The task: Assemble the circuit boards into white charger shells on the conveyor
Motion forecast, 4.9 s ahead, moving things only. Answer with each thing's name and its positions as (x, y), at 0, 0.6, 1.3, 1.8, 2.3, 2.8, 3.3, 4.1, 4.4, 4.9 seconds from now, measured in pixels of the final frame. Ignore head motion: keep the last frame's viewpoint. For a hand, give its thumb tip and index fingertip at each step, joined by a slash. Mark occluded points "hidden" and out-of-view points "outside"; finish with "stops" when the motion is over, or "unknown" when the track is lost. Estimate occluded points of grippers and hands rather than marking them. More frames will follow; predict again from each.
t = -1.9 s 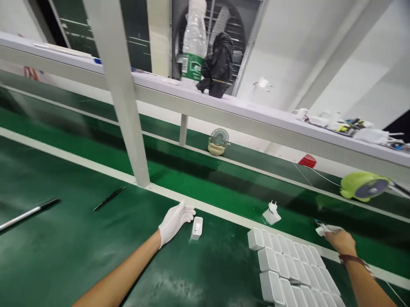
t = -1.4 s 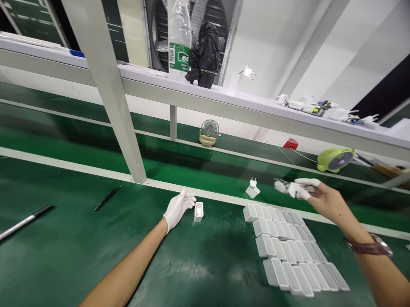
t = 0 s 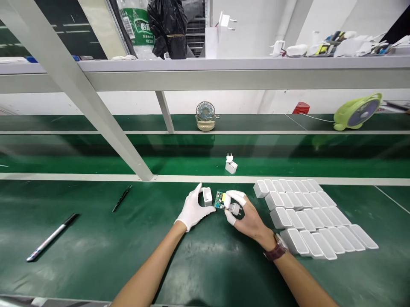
circuit board with white plug cap: (225, 203) (225, 207) (224, 208) (226, 207) (220, 215) (219, 217) (225, 206) (221, 209) stops
right hand: (231, 209)/(228, 194) (235, 217)/(227, 202) (234, 217)/(224, 203) (235, 217)/(230, 199) (231, 224)/(226, 207) (227, 226)/(223, 208) (232, 215)/(231, 199) (231, 221)/(226, 204) stops

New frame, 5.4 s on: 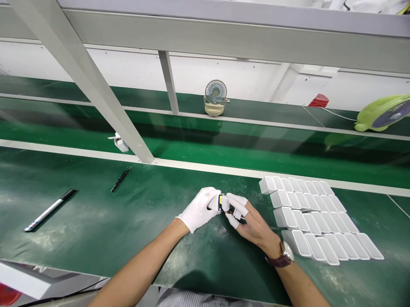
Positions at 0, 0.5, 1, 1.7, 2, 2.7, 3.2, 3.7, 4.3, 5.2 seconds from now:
circuit board with white plug cap: (224, 203) (222, 208) (215, 203) (217, 196) (215, 190) (211, 192) (211, 197) stops
left hand: (218, 209)/(221, 194) (220, 214)/(223, 196) (215, 202)/(218, 196) (213, 206)/(216, 189) (198, 193)/(206, 181) (208, 197)/(209, 186) (208, 197)/(209, 185) (208, 198)/(210, 186) (212, 204)/(209, 184) (219, 212)/(216, 189)
right hand: (233, 216)/(229, 200) (226, 216)/(229, 197) (226, 214)/(220, 202) (224, 215)/(215, 208) (223, 208)/(217, 199) (215, 210)/(211, 198) (217, 208)/(216, 195) (215, 208)/(213, 196) (218, 204)/(218, 192) (223, 198)/(216, 203)

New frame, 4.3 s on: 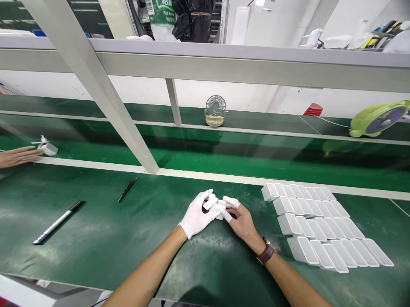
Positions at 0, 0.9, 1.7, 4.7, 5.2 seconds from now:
circuit board with white plug cap: (213, 203) (214, 202) (222, 202) (130, 142) (130, 142)
white charger shell: (304, 249) (304, 249) (304, 249) (253, 201) (214, 197)
left hand: (217, 212)/(214, 192) (224, 220)/(221, 197) (220, 216)/(221, 202) (256, 207)/(246, 216) (206, 191)/(212, 181)
right hand: (224, 211)/(223, 200) (228, 205)/(222, 211) (227, 214)/(225, 202) (216, 224)/(214, 213) (226, 211)/(221, 202)

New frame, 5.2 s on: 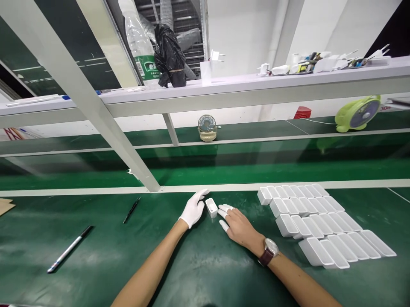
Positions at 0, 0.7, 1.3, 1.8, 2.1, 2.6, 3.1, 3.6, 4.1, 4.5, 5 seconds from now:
white charger shell: (211, 207) (206, 199) (198, 195) (203, 194) (203, 194) (198, 195) (200, 203) (204, 206) (210, 205) (211, 206) (212, 208)
left hand: (204, 202)/(209, 192) (212, 203)/(210, 190) (207, 197)/(200, 184) (241, 195)/(252, 214) (235, 168)/(240, 169) (203, 196)/(197, 185) (206, 209)/(199, 192) (211, 212)/(207, 199) (216, 211)/(212, 195) (215, 217)/(210, 193) (219, 219)/(215, 201)
right hand: (224, 220)/(218, 211) (222, 227)/(219, 219) (211, 251)/(210, 246) (211, 272)/(211, 264) (212, 264)/(213, 260) (216, 254)/(209, 237) (222, 198)/(220, 191) (224, 219)/(218, 216) (224, 221)/(217, 215) (228, 226)/(222, 224) (226, 224)/(218, 219)

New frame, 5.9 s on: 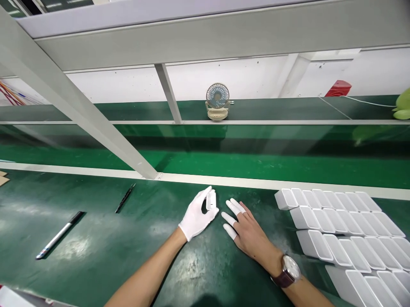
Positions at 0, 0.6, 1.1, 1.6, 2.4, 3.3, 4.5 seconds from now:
white charger shell: (211, 200) (209, 204) (209, 204) (209, 204) (209, 204) (218, 217) (219, 219)
left hand: (215, 209)/(212, 187) (192, 192)/(194, 197) (232, 241)/(222, 252) (229, 237)/(221, 245) (220, 228)/(220, 234) (221, 233)/(223, 204) (225, 232)/(223, 206)
right hand: (228, 225)/(222, 215) (228, 223)/(224, 215) (229, 241)/(217, 235) (223, 246)/(214, 229) (224, 236)/(216, 225) (234, 220)/(229, 206) (238, 220)/(232, 205)

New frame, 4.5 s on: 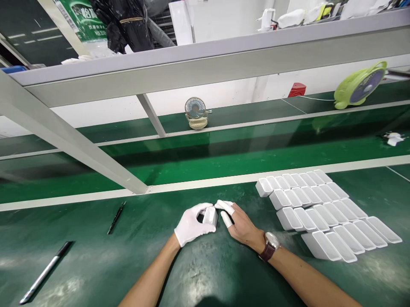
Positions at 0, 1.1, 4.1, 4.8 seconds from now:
white charger shell: (210, 217) (198, 203) (204, 206) (197, 198)
left hand: (216, 228)/(212, 206) (206, 207)/(197, 193) (190, 204)/(185, 209) (187, 189)/(189, 191)
right hand: (226, 215)/(218, 202) (226, 225)/(211, 220) (218, 222)/(213, 214) (220, 206)/(217, 196)

